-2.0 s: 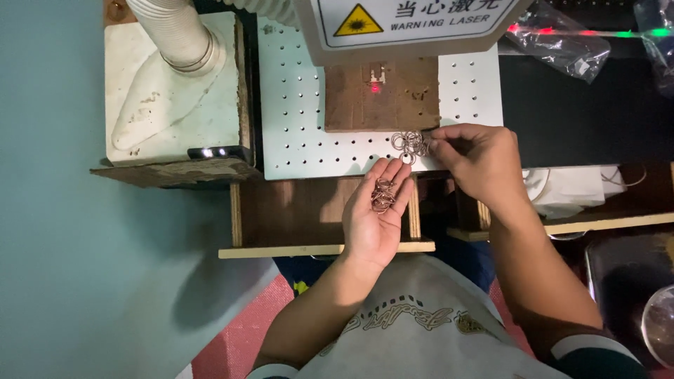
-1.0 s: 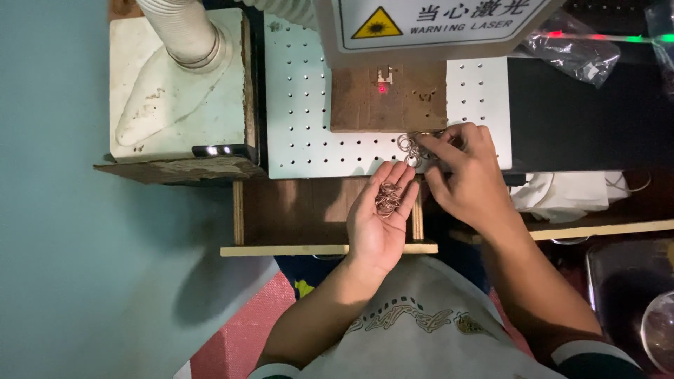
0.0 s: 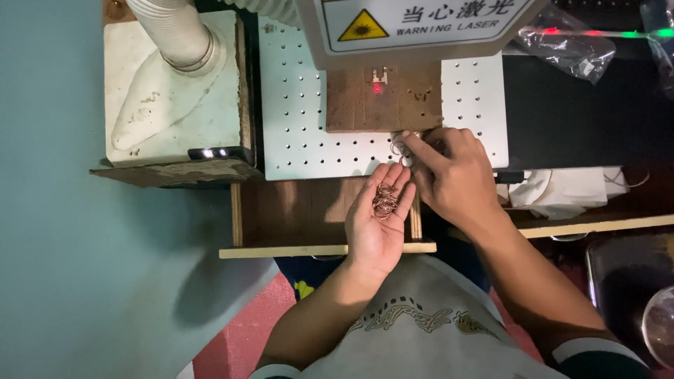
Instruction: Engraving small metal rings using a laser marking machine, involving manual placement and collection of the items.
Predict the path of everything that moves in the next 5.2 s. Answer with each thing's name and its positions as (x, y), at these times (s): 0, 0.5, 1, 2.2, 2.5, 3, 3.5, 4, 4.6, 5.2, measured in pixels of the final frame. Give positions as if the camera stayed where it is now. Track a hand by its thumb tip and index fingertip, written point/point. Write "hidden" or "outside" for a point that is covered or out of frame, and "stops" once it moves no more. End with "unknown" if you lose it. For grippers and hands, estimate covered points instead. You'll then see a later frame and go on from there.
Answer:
handful of metal rings: (384, 200) (382, 199) (375, 208) (350, 197) (342, 201) (346, 192) (340, 189) (347, 197) (327, 196) hidden
small bunch of metal rings: hidden hidden hidden (356, 173) (363, 153) (362, 148) (362, 144) (369, 144) stops
left hand: (371, 182)/(385, 166) (367, 181)/(382, 164) (353, 184)/(376, 165) (329, 182)/(347, 165) (320, 189)/(337, 168) (325, 177)/(345, 157) (317, 174)/(335, 153) (320, 181)/(343, 158) (308, 184)/(333, 155) (296, 190)/(316, 164)
right hand: (424, 162)/(408, 140) (427, 158)/(430, 146) (387, 214)/(373, 196) (356, 175)/(357, 172) (363, 153)/(364, 146) (371, 155)/(367, 156) (376, 154)/(373, 157) (357, 213)/(344, 186) (338, 204)/(328, 189) (345, 166)/(342, 156)

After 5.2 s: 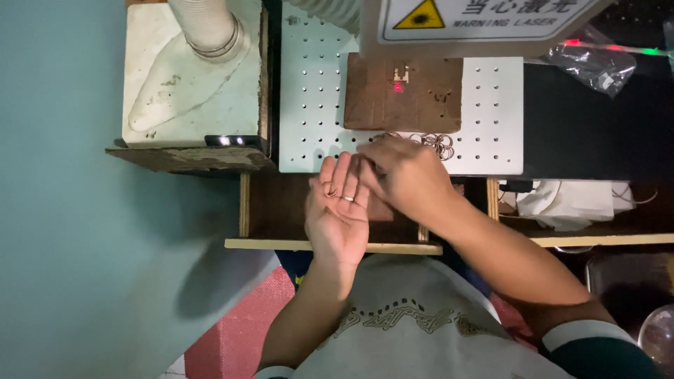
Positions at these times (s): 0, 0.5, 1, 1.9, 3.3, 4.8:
small metal ring: (330, 191) (336, 198) (340, 202) hidden (337, 196) (415, 231)
left hand: (309, 182)/(330, 157) (318, 187)/(338, 166) (324, 191)/(338, 170) (352, 147)/(318, 114) (346, 203)/(348, 195) (408, 213)/(422, 217)
right hand: (361, 161)/(358, 151) (361, 162)/(356, 156) (347, 196)/(349, 180) (420, 170)/(433, 172) (444, 84)/(441, 70) (413, 231)/(422, 223)

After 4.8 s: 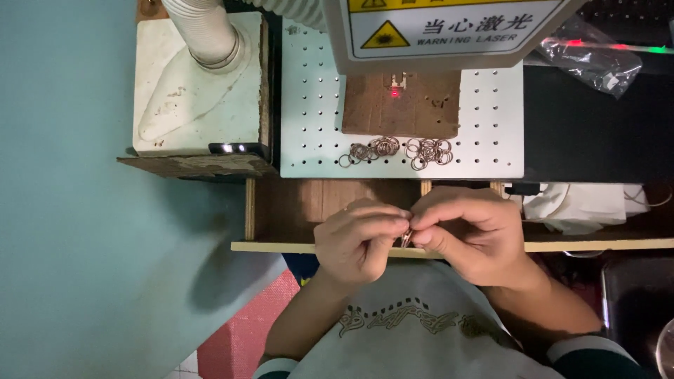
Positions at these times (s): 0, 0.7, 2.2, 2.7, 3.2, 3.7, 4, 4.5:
small metal ring: (406, 236) (400, 236) (396, 231) (401, 228) (400, 231) (400, 248) (398, 244) (399, 232)
left hand: (399, 218)/(412, 222) (394, 215)/(401, 222) (386, 207)/(396, 217) (396, 212)/(404, 217) (397, 235)/(378, 214) (395, 255)/(364, 227) (390, 247)/(363, 223) (402, 240)/(376, 229)
right hand: (405, 236)/(413, 228) (405, 226)/(409, 226) (399, 241)/(436, 187) (405, 239)/(445, 196) (403, 238)/(450, 199) (404, 254)/(484, 202) (407, 250)/(491, 200) (407, 246)/(472, 195)

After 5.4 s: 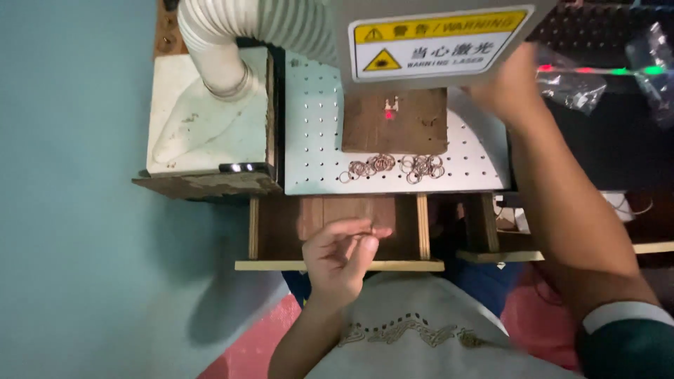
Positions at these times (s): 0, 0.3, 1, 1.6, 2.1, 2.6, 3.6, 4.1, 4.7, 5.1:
small metal ring: (372, 231) (373, 225) (412, 211) (416, 218) (413, 216) (415, 216) (407, 205) (408, 123) (395, 114) (396, 113)
left hand: (373, 239)/(372, 225) (372, 234)/(376, 224) (408, 220)/(404, 202) (407, 227)/(410, 205) (405, 227)/(406, 208) (404, 223)/(405, 207) (395, 208)/(399, 193) (344, 147)/(348, 134) (368, 129)/(364, 116) (391, 119)/(388, 113)
right hand: (471, 92)/(477, 98) (468, 77)/(471, 68) (417, 212)/(420, 201) (426, 218)/(425, 208) (421, 215)/(424, 204) (420, 223)/(429, 215) (414, 213)/(425, 196) (418, 130)/(416, 122) (408, 114)/(412, 118) (407, 113)/(410, 117)

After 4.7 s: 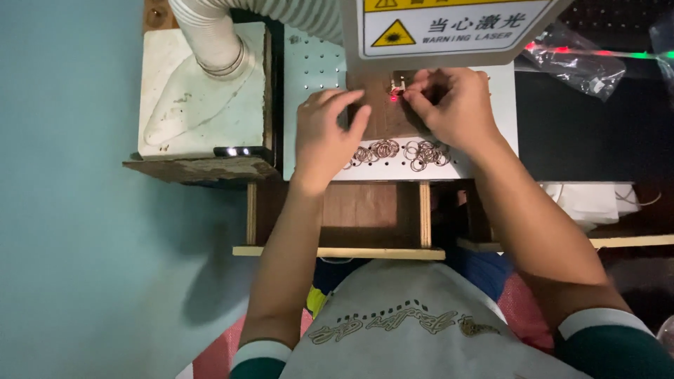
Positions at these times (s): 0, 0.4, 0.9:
left hand: (366, 109)/(362, 94) (391, 98)/(388, 92) (389, 95)/(393, 96)

